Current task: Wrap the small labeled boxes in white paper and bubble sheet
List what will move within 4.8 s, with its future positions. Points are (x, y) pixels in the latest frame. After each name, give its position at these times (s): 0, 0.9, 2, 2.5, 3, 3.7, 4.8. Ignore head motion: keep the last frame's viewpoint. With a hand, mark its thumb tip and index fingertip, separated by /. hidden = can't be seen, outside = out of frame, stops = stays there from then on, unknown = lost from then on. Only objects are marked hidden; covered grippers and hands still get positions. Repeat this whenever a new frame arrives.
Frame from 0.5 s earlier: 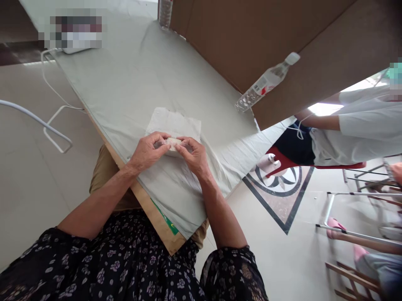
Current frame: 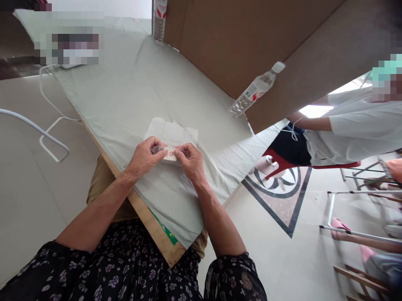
white paper and bubble wrapping sheet: (171, 141) (172, 142) (178, 141) (180, 140) (181, 147) (181, 144) (174, 138)
left hand: (167, 151)/(163, 150) (154, 148)/(154, 141) (159, 149)/(155, 150) (158, 157)/(168, 159) (165, 154)/(172, 149) (169, 154)/(170, 156) (171, 156)/(171, 142)
right hand: (176, 149)/(177, 152) (167, 158)/(164, 156) (167, 157)/(163, 151) (178, 157)/(169, 156) (200, 161)/(201, 156) (183, 153)/(198, 139) (178, 154)/(173, 138)

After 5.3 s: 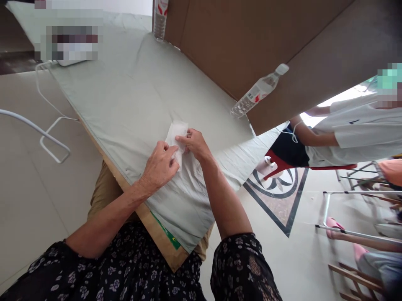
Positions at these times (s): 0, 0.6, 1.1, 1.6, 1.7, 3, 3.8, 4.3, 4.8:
white paper and bubble wrapping sheet: (177, 142) (178, 143) (173, 155) (172, 167) (174, 165) (171, 156) (172, 156) (171, 157) (168, 159)
left hand: (171, 159)/(178, 148) (171, 159)/(176, 151) (170, 158)/(169, 141) (163, 169)/(169, 156) (164, 168)/(169, 153) (171, 155)/(167, 136) (171, 152)/(168, 134) (171, 150)/(166, 133) (167, 147)/(169, 135)
right hand: (174, 136)/(179, 134) (173, 136)/(176, 138) (171, 154)/(171, 154) (175, 169)/(168, 161) (177, 164)/(170, 158) (171, 159)/(177, 143) (176, 153)/(178, 143) (171, 143)/(172, 145) (170, 160)/(167, 158)

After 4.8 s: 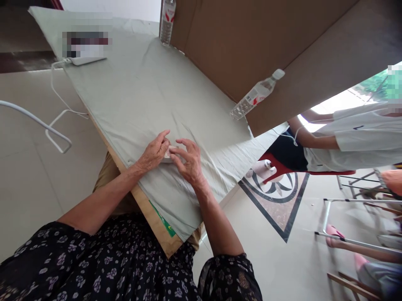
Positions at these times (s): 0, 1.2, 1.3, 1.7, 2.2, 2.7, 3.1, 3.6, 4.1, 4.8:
small beige box with red label: (169, 154) (172, 147) (172, 147) (174, 147) (172, 147) (172, 148) (171, 147) (172, 148) hidden hidden
white paper and bubble wrapping sheet: (169, 153) (172, 147) (172, 146) (175, 145) (172, 147) (172, 148) (171, 146) (173, 147) (178, 139) (176, 143)
left hand: (168, 141)/(171, 131) (167, 145)/(170, 135) (166, 145)/(170, 136) (166, 146)/(166, 134) (169, 147)/(168, 131) (163, 142)/(162, 130) (167, 145)/(166, 133) (169, 146)/(168, 133) (175, 154)/(171, 129) (169, 139)/(173, 134)
right hand: (170, 154)/(167, 152) (172, 154)/(171, 143) (173, 154)/(171, 145) (182, 149)/(189, 134) (170, 154)/(176, 140) (183, 149)/(180, 144) (173, 147)/(171, 150) (177, 137)/(176, 142) (189, 106)/(188, 112) (181, 140)/(182, 142)

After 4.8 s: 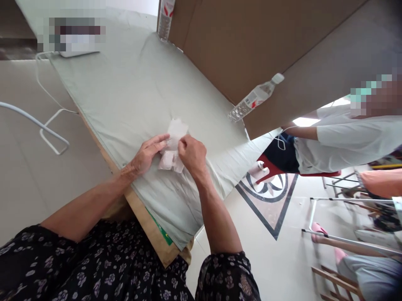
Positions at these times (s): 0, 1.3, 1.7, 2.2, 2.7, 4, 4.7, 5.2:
small beige box with red label: hidden (176, 157) (174, 156) (212, 154) (214, 159) (198, 153) (173, 156) (173, 156)
white paper and bubble wrapping sheet: (174, 146) (180, 144) (174, 149) (174, 154) stops
left hand: (167, 142)/(171, 136) (173, 145)/(174, 132) (162, 166)/(165, 153) (162, 172)/(161, 158) (168, 165)/(174, 151) (160, 175)/(163, 144) stops
right hand: (180, 142)/(180, 145) (183, 158)/(182, 147) (182, 173)/(178, 166) (206, 157)/(212, 146) (178, 161)/(175, 148) (197, 160)/(204, 147) (305, 174)/(329, 152) (170, 188)/(167, 184)

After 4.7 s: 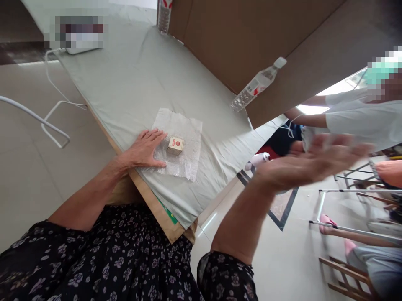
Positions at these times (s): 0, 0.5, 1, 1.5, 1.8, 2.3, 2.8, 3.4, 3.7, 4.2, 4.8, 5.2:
white paper and bubble wrapping sheet: (177, 144) (177, 144) (176, 134) (179, 136) (178, 137) (178, 137) (177, 137) (187, 137) (185, 139) (188, 141) (189, 139) (187, 137)
left hand: (164, 164)/(166, 135) (164, 163)/(166, 136) (172, 147)/(168, 148) (175, 141)/(171, 144) (175, 142)/(172, 144) (163, 139)/(161, 129) (156, 140)/(148, 133) (172, 144)/(172, 139) (174, 147)/(175, 148) (176, 146)/(177, 146) (176, 148)/(176, 151) (176, 147)/(181, 143)
right hand: (300, 149)/(323, 126) (174, 175)/(171, 172) (181, 146)/(180, 150) (181, 139)/(180, 145) (187, 140)/(185, 143) (170, 150)/(167, 145) (169, 149)/(167, 146) (172, 151)/(171, 133) (189, 156)/(187, 140) (192, 150)/(205, 143) (189, 146)/(200, 134) (187, 142)/(197, 132)

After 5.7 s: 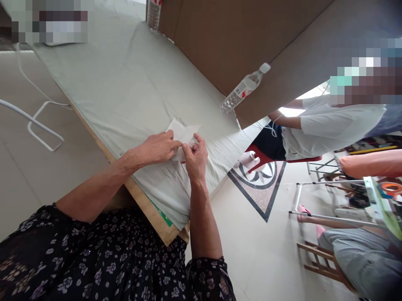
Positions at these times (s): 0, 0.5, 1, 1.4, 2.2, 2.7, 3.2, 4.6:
white paper and bubble wrapping sheet: (183, 139) (177, 137) (176, 134) (176, 137) (176, 134) (170, 152) (169, 149) (167, 144)
left hand: (170, 149)/(178, 147) (169, 149)/(175, 130) (170, 147)/(170, 144) (169, 148)/(175, 138) (169, 148)/(171, 140) (162, 150)/(169, 145) (167, 156)/(169, 147) (173, 146)/(170, 133)
right hand: (183, 143)/(191, 133) (176, 145)/(174, 132) (175, 153)/(171, 133) (178, 133)/(185, 131) (176, 130)/(176, 130) (172, 157)/(169, 151) (172, 146)/(171, 150) (167, 145)/(170, 136)

